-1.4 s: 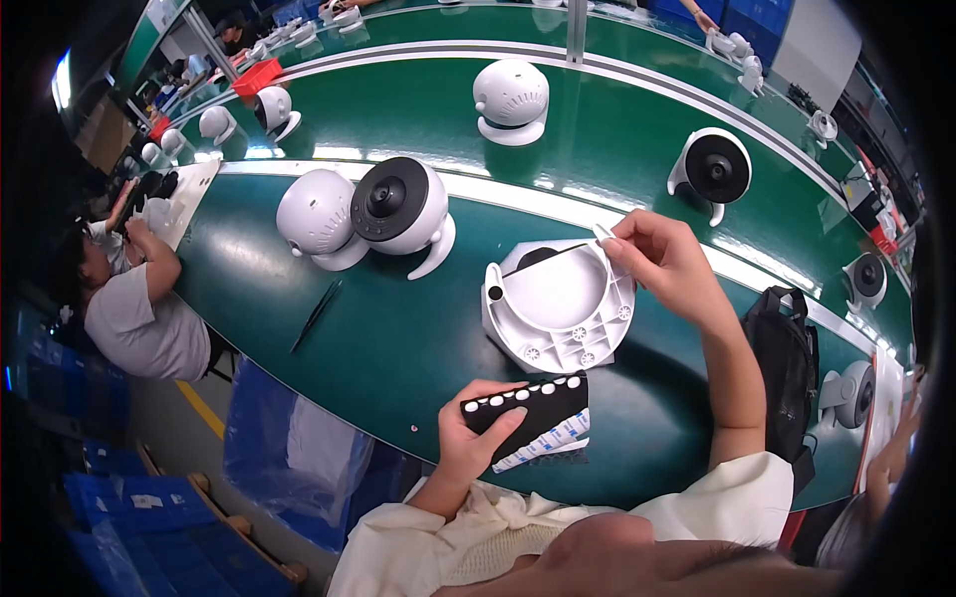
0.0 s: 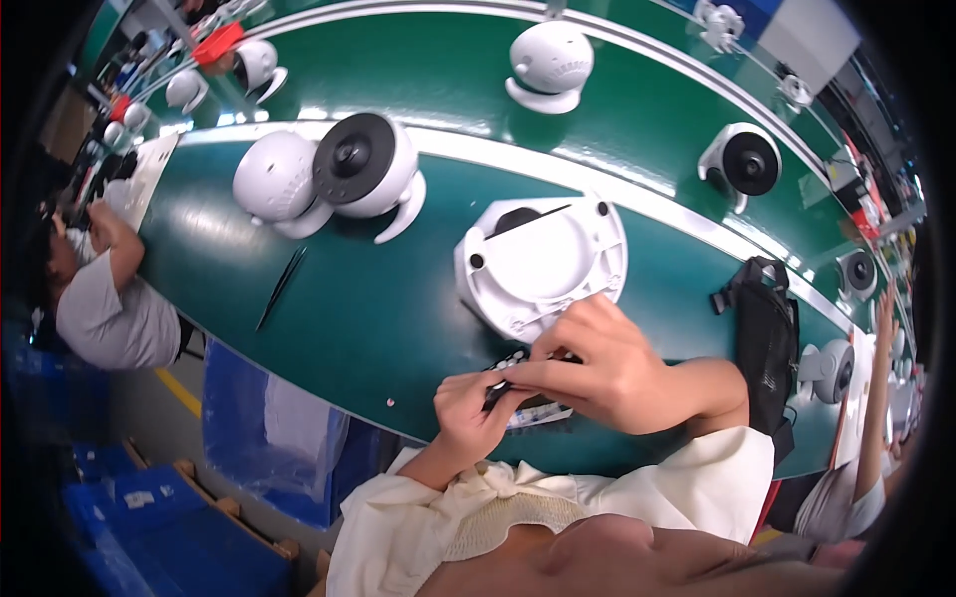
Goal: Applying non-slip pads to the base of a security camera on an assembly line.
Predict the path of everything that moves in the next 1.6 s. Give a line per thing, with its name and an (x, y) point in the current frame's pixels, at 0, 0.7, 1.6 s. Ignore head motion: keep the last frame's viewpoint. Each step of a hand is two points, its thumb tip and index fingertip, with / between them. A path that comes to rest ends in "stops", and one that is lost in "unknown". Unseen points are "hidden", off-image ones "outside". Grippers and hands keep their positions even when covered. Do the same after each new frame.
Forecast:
black adhesive pad sheet: (526, 379) (554, 395) (555, 401)
small round black pad: hidden (533, 294) (511, 320)
left hand: (530, 384)/(513, 378) (538, 396)/(530, 378) (541, 407)/(534, 393)
right hand: (544, 394)/(520, 374) (557, 319)/(539, 288) (591, 299)/(588, 286)

